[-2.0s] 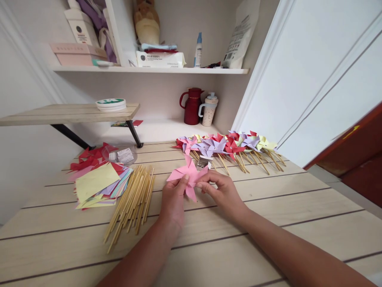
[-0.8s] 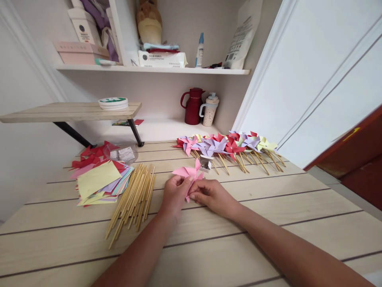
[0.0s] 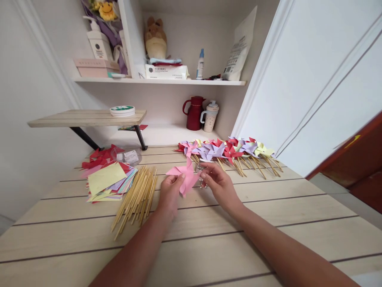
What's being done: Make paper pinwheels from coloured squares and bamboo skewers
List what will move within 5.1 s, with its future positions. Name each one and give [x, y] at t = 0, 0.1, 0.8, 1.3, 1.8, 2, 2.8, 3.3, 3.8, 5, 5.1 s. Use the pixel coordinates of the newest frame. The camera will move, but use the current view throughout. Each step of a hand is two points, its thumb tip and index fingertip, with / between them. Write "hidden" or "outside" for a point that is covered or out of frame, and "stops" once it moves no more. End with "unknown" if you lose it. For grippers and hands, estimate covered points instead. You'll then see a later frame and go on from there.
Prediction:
pink paper pinwheel: [185, 176] [185, 177] [179, 193] [177, 196] [178, 198] [177, 195] [175, 193] [173, 193] [179, 194] [184, 195] [185, 194]
left hand: [187, 175]/[186, 177] [187, 175]/[185, 177] [183, 192]/[180, 194] [182, 195]/[179, 196] [187, 199]/[182, 198] [185, 198]/[181, 199] [182, 195]/[178, 196] [175, 191]/[172, 189] [185, 198]/[182, 199] [190, 197]/[187, 195] [192, 198]/[188, 195]
right hand: [203, 175]/[200, 167] [202, 176]/[198, 167] [193, 192]/[187, 189] [189, 199]/[185, 200] [187, 201]/[186, 201] [188, 199]/[189, 200] [193, 196]/[188, 193] [187, 205]/[181, 200] [189, 198]/[190, 201] [194, 195]/[200, 204] [194, 196]/[199, 204]

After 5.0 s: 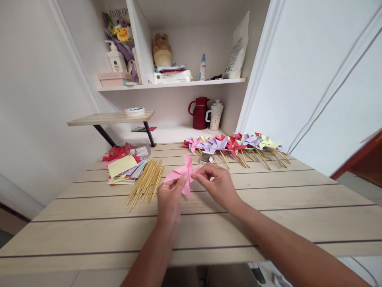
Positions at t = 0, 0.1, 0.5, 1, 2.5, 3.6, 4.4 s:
pink paper pinwheel: [184, 174] [185, 173] [183, 173] [184, 174] [188, 174] [192, 173] [198, 169]
left hand: [189, 175]/[187, 175] [190, 175]/[188, 175] [188, 175]/[187, 176] [189, 175]/[188, 175] [191, 176]/[190, 175] [195, 179]/[191, 176] [191, 177]/[176, 164]
right hand: [192, 174]/[198, 182] [192, 174]/[197, 182] [192, 176]/[196, 183] [192, 176]/[198, 184] [194, 177]/[193, 170] [196, 174]/[202, 180] [203, 170]/[208, 176]

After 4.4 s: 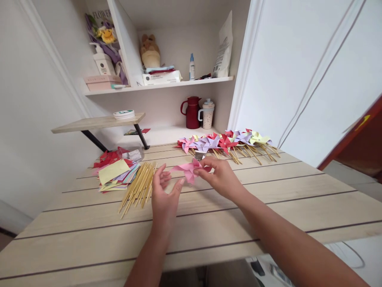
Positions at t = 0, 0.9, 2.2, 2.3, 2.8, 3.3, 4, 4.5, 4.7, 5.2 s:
pink paper pinwheel: [190, 170] [191, 183] [181, 175] [179, 175] [184, 158] [183, 146] [184, 154] [183, 159] [181, 160] [177, 159]
left hand: [183, 179]/[168, 166] [193, 185]/[191, 180] [179, 178]/[180, 175] [178, 178]/[179, 176] [183, 162]/[183, 159] [183, 147]/[183, 149] [185, 157]/[184, 164] [183, 160]/[183, 165] [180, 161]/[181, 165] [177, 161]/[177, 163]
right hand: [195, 170]/[200, 177] [199, 178]/[200, 183] [211, 152]/[207, 152] [212, 151]/[207, 152] [198, 157]/[194, 155] [191, 150]/[191, 141] [187, 151]/[194, 156] [194, 148]/[194, 154] [201, 147]/[200, 151] [201, 154]/[200, 157]

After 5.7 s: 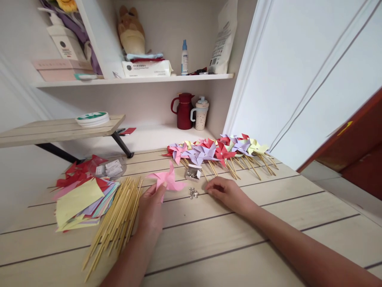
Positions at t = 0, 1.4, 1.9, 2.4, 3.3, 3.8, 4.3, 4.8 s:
pink paper pinwheel: [167, 179] [171, 182] [172, 182] [172, 182] [174, 182] stops
left hand: [167, 184]/[167, 183] [172, 185]/[172, 188] [173, 185]/[173, 187] [173, 185]/[172, 190] [174, 186]/[173, 192] [174, 187]/[171, 197] [174, 187]/[173, 195] [176, 187]/[175, 193]
right hand: [209, 190]/[205, 191] [203, 204]/[204, 209] [202, 199]/[201, 203] [205, 196]/[201, 195] [207, 201]/[205, 204] [206, 197]/[203, 201] [206, 206]/[205, 206] [206, 208]/[204, 208]

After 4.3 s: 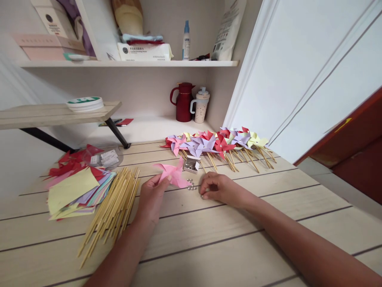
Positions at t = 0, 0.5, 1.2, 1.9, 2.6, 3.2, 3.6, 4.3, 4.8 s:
pink paper pinwheel: [173, 173] [173, 174] [175, 175] [166, 171] [180, 175] [182, 177] [184, 179] stops
small metal thumbtack: [202, 197] [202, 198] [196, 185] [186, 168] [181, 179] hidden hidden hidden hidden
left hand: [172, 177]/[170, 185] [173, 177]/[172, 183] [174, 178]/[175, 181] [166, 174]/[167, 176] [179, 181]/[180, 185] [179, 182]/[178, 183] [182, 183]/[178, 183] [183, 185]/[178, 188] [183, 186]/[179, 190]
right hand: [203, 196]/[203, 196] [204, 198]/[201, 199] [203, 195]/[202, 201] [192, 166]/[195, 169] [184, 181]/[187, 185] [185, 184]/[187, 190] [187, 182]/[188, 187] stops

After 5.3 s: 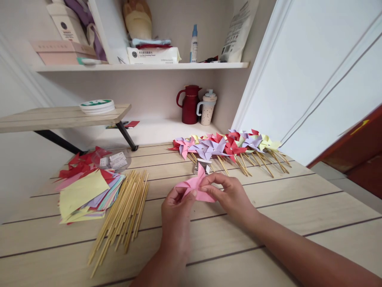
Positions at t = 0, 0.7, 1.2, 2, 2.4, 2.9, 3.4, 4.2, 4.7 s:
pink paper pinwheel: [196, 186] [197, 188] [199, 190] [198, 185] [195, 185] [197, 186] [202, 188] [213, 197] [217, 203]
left hand: [197, 191]/[193, 189] [196, 190]/[194, 190] [198, 194]/[197, 192] [194, 191]/[200, 191] [196, 187]/[179, 173] [199, 189]/[192, 183] [194, 193]/[200, 188] [196, 197]/[214, 198] [193, 203]/[212, 199]
right hand: [202, 186]/[203, 191] [201, 186]/[204, 191] [203, 186]/[205, 190] [201, 185]/[204, 167] [201, 186]/[205, 165] [202, 185]/[209, 157] [204, 186]/[204, 169] [206, 189]/[206, 189] [212, 189]/[212, 196]

